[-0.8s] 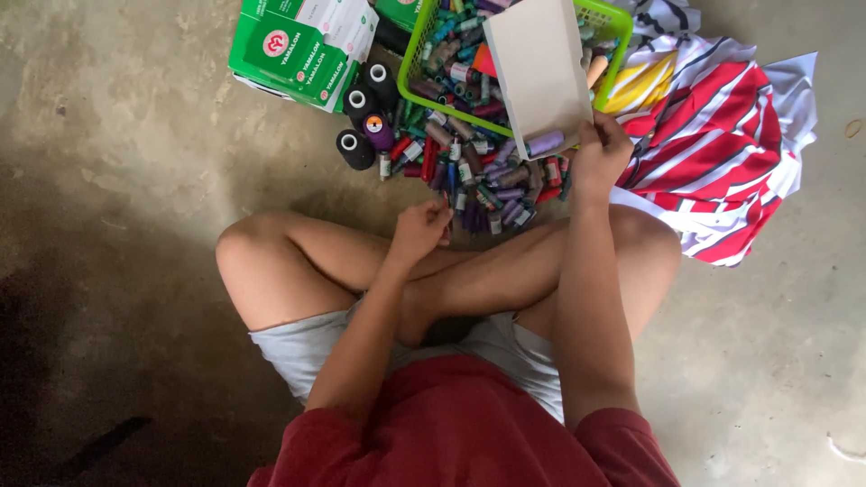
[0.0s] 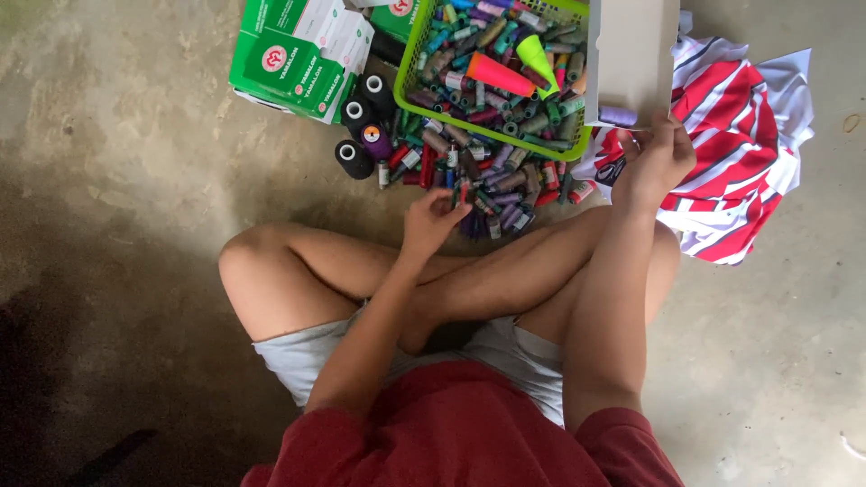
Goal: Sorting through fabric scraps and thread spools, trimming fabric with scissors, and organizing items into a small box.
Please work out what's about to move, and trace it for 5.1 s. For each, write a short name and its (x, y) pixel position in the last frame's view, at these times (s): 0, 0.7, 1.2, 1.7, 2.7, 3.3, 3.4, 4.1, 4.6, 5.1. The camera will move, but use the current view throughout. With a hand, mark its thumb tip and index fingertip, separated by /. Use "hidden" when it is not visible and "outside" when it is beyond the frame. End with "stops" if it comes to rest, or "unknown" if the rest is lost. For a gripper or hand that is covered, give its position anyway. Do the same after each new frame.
small open cardboard box: (632, 61) (607, 59) (583, 67) (569, 68) (481, 123) (430, 232) (431, 230) (422, 225) (428, 225) (433, 224)
lavender thread spool: (617, 116) (600, 101) (576, 100) (556, 55) (464, 112) (404, 219) (392, 215) (387, 208) (415, 217) (430, 214)
left hand: (470, 206)/(456, 197) (509, 142)/(495, 149) (510, 228)/(484, 235) (524, 203)/(514, 203) (477, 220)/(480, 226) (389, 207)/(390, 202) (388, 201)/(388, 195) (380, 206)/(376, 202) (387, 211)/(384, 208) (380, 211)/(381, 218)
right hand: (661, 119)/(654, 118) (642, 102)/(634, 103) (625, 108)/(616, 112) (617, 113)/(609, 109) (544, 141)/(536, 130) (467, 221)/(464, 205) (469, 226)/(463, 207) (468, 232)/(446, 204) (463, 215)/(476, 224) (478, 217)/(496, 236)

